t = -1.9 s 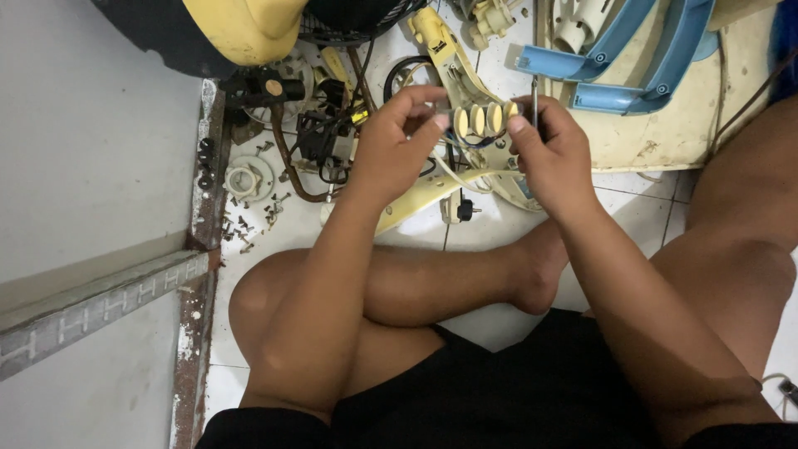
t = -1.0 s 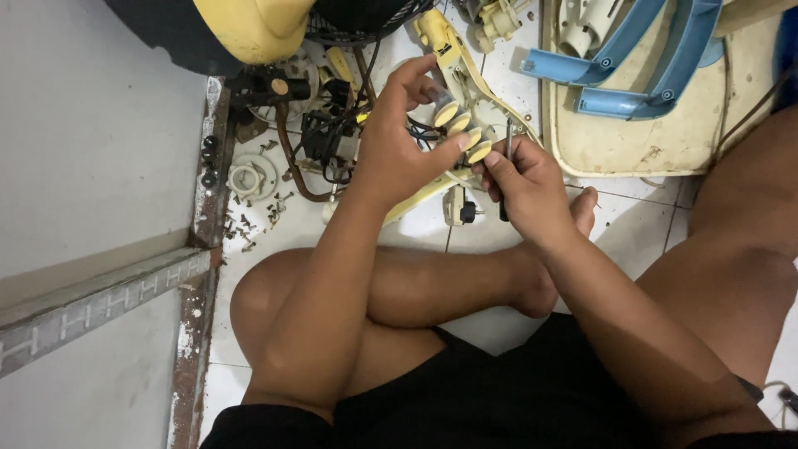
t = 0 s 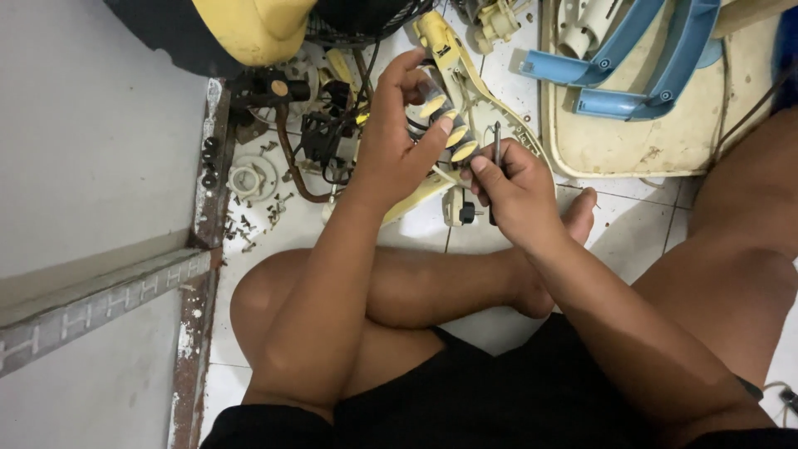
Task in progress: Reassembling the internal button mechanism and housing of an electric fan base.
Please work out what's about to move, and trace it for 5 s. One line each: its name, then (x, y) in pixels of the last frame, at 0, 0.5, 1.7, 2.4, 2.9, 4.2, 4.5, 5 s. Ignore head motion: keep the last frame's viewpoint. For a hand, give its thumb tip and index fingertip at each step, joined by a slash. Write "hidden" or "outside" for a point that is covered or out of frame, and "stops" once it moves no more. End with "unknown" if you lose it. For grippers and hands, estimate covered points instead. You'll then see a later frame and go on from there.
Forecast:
black-handled screwdriver: (495, 172) (495, 168) (493, 170) (496, 170) (495, 165) (495, 168) (497, 165) (512, 143)
left hand: (444, 126)/(420, 55) (423, 121)/(405, 51) (425, 115)/(398, 45) (440, 125)/(400, 40) (439, 126)/(391, 39) (464, 151)/(426, 48) (465, 147)/(434, 55) (426, 120)/(400, 53)
right hand: (479, 163)/(478, 169) (480, 157)/(476, 163) (478, 160)/(475, 164) (481, 156)/(477, 160) (481, 155)/(477, 159) (481, 156)/(479, 163) (484, 154)/(483, 160) (487, 152)/(489, 152)

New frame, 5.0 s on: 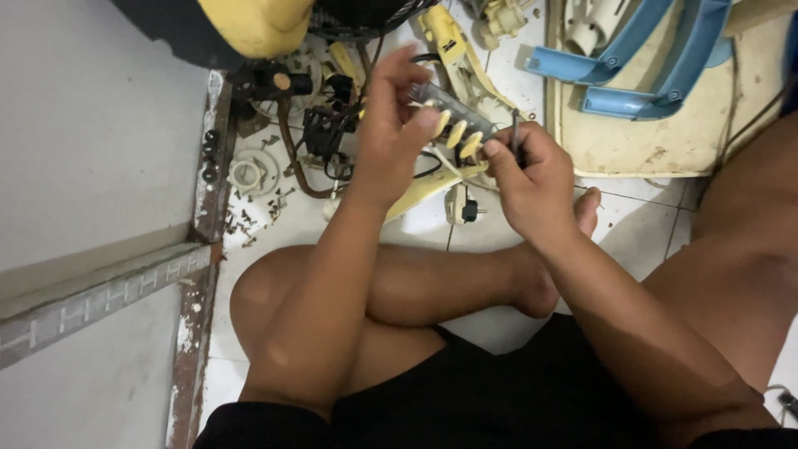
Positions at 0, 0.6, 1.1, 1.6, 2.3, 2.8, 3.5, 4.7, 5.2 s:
push-button switch assembly with yellow buttons: (454, 122) (464, 144) (499, 180) (550, 177) (637, 184) (629, 194) (594, 177) (571, 153) (551, 176)
black-handled screwdriver: (516, 141) (491, 240) stops
yellow fan housing with green control panel: (485, 99) (485, 99) (485, 99) (485, 99) (485, 99) (485, 99) (532, 124) (561, 112) (561, 107)
long yellow fan neck cover: (423, 191) (423, 191) (423, 191) (423, 191) (425, 191) (410, 196) (403, 211) stops
left hand: (430, 118)/(404, 49) (440, 118)/(434, 73) (488, 155)/(483, 112) (468, 177)/(455, 146) (444, 178)/(447, 164) (424, 184)/(431, 170) (486, 135)/(470, 128) (512, 104)/(511, 114) (509, 152)/(491, 118)
right hand: (490, 150)/(492, 150) (508, 250)/(490, 236) (546, 199)/(527, 179) (567, 175)/(545, 159) (652, 188)/(632, 163) (641, 213)/(637, 195) (597, 193)/(612, 171) (571, 166)/(578, 153) (538, 191)/(567, 173)

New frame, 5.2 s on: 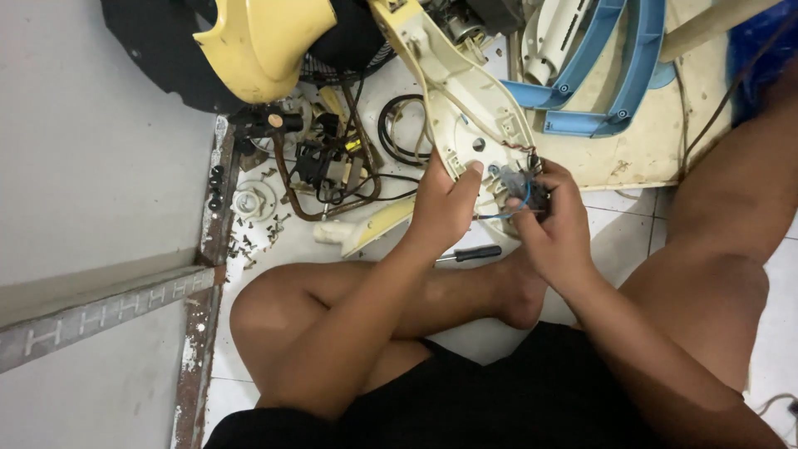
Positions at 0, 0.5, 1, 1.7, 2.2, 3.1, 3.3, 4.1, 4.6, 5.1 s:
push-button switch assembly with yellow buttons: (521, 187) (511, 185) (506, 192) (496, 196) (505, 191) (501, 194) (504, 193) (511, 193) stops
yellow fan housing with green control panel: (471, 115) (454, 110) (459, 120) (455, 123) (462, 123) (455, 128) (459, 126) (454, 126) (457, 129) (463, 129)
left hand: (480, 166)/(464, 137) (484, 155)/(458, 134) (484, 158)/(464, 135) (471, 160)/(451, 130) (473, 160)/(453, 125) (492, 186)/(462, 138) (486, 185)/(461, 141) (484, 186)/(455, 143) (487, 193)/(457, 140) (480, 201)/(461, 135)
right hand: (510, 202)/(535, 184) (500, 198)/(525, 177) (519, 229)/(520, 190) (510, 229)/(536, 178) (522, 220)/(534, 178) (518, 228)/(538, 180) (528, 222)/(538, 178) (516, 228)/(538, 208) (526, 221)/(547, 207) (522, 224)/(542, 212)

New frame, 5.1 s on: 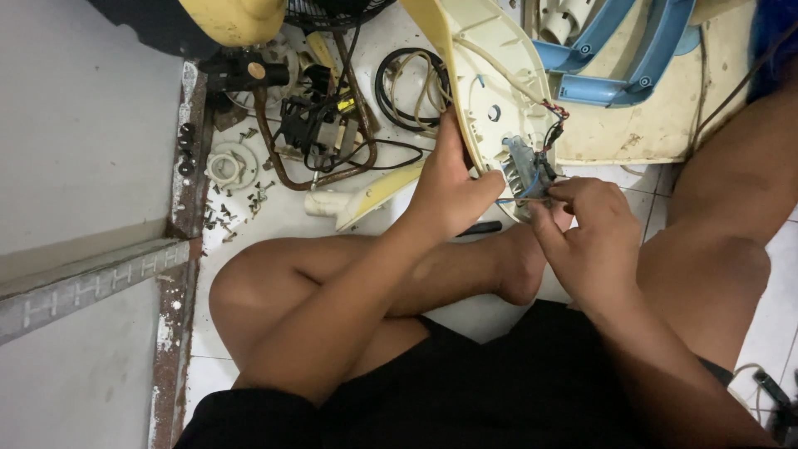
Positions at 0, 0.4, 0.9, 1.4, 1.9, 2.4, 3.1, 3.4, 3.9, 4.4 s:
push-button switch assembly with yellow buttons: (527, 167) (537, 164) (531, 157) (525, 151) (520, 146) (518, 146) (552, 146) (531, 153) (530, 156) (534, 166)
yellow fan housing with green control panel: (491, 91) (495, 87) (535, 80) (519, 77) (513, 76) (515, 77) (512, 82) (497, 84) (492, 88) (498, 93)
left hand: (491, 176)/(470, 99) (511, 168)/(475, 95) (513, 176)/(512, 120) (528, 185)/(503, 123) (529, 171)/(499, 111) (529, 195)/(501, 107) (529, 195)/(507, 121) (498, 139)/(496, 126) (503, 154)/(486, 121) (511, 165)/(498, 126)
right hand: (531, 202)/(553, 188) (505, 215)/(566, 170) (547, 196)/(579, 174) (571, 172)/(559, 168) (575, 170)/(555, 158) (566, 174)/(564, 157) (536, 182)/(572, 148) (515, 195)/(547, 164) (556, 198)/(565, 169) (562, 212)/(569, 192)

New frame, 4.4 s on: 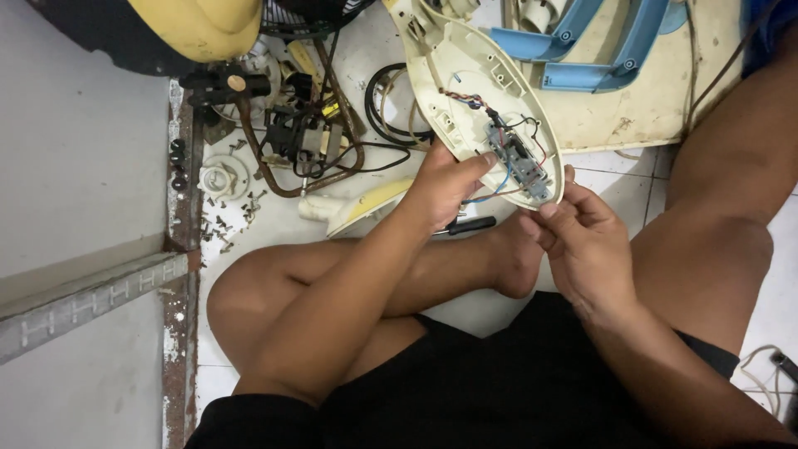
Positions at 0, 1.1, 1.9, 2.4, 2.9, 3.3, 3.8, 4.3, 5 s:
push-button switch assembly with yellow buttons: (519, 161) (508, 158) (504, 166) (500, 170) (502, 172) (496, 177) (500, 181) (495, 184) (443, 142)
yellow fan housing with green control panel: (476, 91) (463, 96) (468, 102) (469, 100) (471, 102) (469, 103) (476, 100) (475, 103) (425, 63)
left hand: (495, 161)/(481, 123) (466, 137)/(453, 117) (477, 161)/(455, 121) (470, 165)/(450, 117) (495, 163)/(462, 112) (494, 162)/(463, 113) (493, 166)/(462, 106) (496, 174)/(461, 115) (422, 121)/(408, 64)
right hand: (548, 205)/(554, 185) (528, 202)/(553, 159) (520, 186)/(528, 160) (506, 199)/(529, 166) (501, 201)/(532, 169) (503, 213)/(533, 174) (541, 227)/(516, 163) (512, 220)/(505, 180) (562, 154)/(568, 93)

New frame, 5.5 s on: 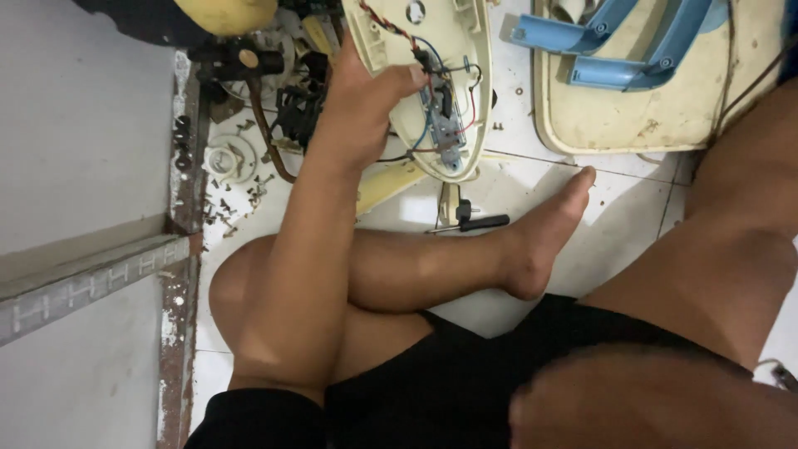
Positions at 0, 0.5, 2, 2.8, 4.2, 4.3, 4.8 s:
push-button switch assembly with yellow buttons: (443, 115) (446, 121) (461, 132) (470, 134) (468, 140) stops
yellow fan housing with green control panel: (421, 27) (421, 23) (458, 31) (489, 29) (488, 31) (491, 30) (495, 33)
left hand: (413, 79)/(410, 27) (420, 90)/(405, 33) (465, 114)/(427, 34) (477, 121)/(453, 48) (475, 127)/(454, 54) stops
right hand: (606, 370)/(597, 335) (375, 441)/(436, 438) (504, 144)/(505, 135) (503, 103)/(498, 98) (478, 112)/(487, 111) stops

